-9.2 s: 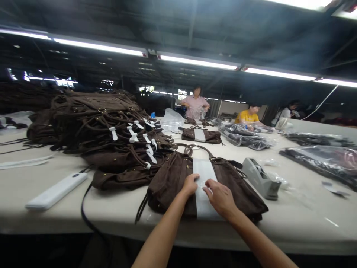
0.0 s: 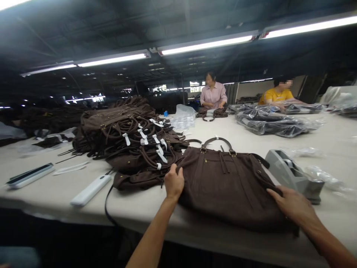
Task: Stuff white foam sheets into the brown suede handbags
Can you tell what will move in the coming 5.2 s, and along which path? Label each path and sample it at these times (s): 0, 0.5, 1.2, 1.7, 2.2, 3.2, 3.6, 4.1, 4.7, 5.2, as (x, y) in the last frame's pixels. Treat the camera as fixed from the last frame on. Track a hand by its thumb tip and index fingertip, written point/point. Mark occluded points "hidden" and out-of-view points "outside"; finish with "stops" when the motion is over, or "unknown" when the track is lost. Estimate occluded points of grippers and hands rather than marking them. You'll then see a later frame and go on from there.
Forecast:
brown suede handbag: (229, 186) (239, 195) (232, 193) (236, 198) (223, 192) (226, 183) (224, 183) (221, 186) (223, 187) (221, 189)
left hand: (183, 173)/(182, 175) (187, 182)/(186, 183) (189, 177)/(195, 174) (180, 178)/(183, 183) (178, 177)/(181, 183) (213, 198)/(207, 181) (199, 203)/(195, 183) (181, 167)/(178, 172) (180, 192)/(184, 194) (184, 175)/(188, 175)

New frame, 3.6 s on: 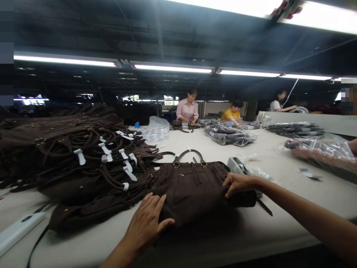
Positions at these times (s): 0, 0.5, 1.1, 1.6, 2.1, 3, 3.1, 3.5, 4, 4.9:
brown suede handbag: (195, 194) (192, 197) (194, 198) (193, 200) (190, 204) (189, 200) (189, 200) (188, 196) (188, 167) (186, 189)
left hand: (172, 221)/(168, 199) (152, 183)/(149, 190) (150, 214)/(155, 214) (156, 192)/(161, 192) (171, 215)/(166, 210) (155, 218)/(172, 202) (156, 218)/(173, 206) (158, 252)/(171, 214) (156, 176)/(168, 165) (177, 209)/(174, 205)
right hand: (227, 200)/(225, 199) (220, 221)/(214, 205) (219, 208)/(227, 206) (206, 189)/(211, 187) (215, 205)/(215, 199) (222, 198)/(220, 195) (227, 200)/(221, 200) (238, 224)/(222, 207) (230, 172)/(217, 163) (242, 211)/(224, 195)

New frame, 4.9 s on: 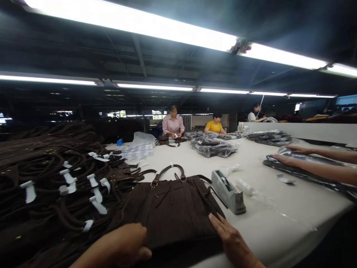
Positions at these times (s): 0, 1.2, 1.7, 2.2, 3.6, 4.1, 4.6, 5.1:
brown suede handbag: (165, 217) (160, 222) (160, 213) (159, 219) (154, 220) (163, 218) (170, 215) (169, 215)
left hand: (150, 248)/(148, 243) (191, 210)/(194, 201) (204, 193)/(197, 189) (197, 195)/(193, 187) (186, 187)/(185, 190) (205, 199)/(202, 192) (206, 211)/(203, 195) (211, 208)/(208, 195)
right hand: (228, 234)/(208, 217) (202, 188)/(203, 193) unknown

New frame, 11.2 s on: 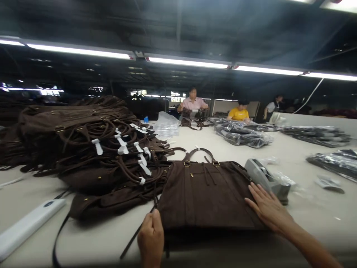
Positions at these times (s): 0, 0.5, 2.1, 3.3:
brown suede handbag: (209, 197) (213, 199) (219, 188) (226, 184)
left hand: (156, 212)/(160, 221) (160, 212)/(156, 195) (221, 214)/(234, 205) outside
right hand: (248, 200)/(249, 188) (259, 196)/(252, 194) outside unknown

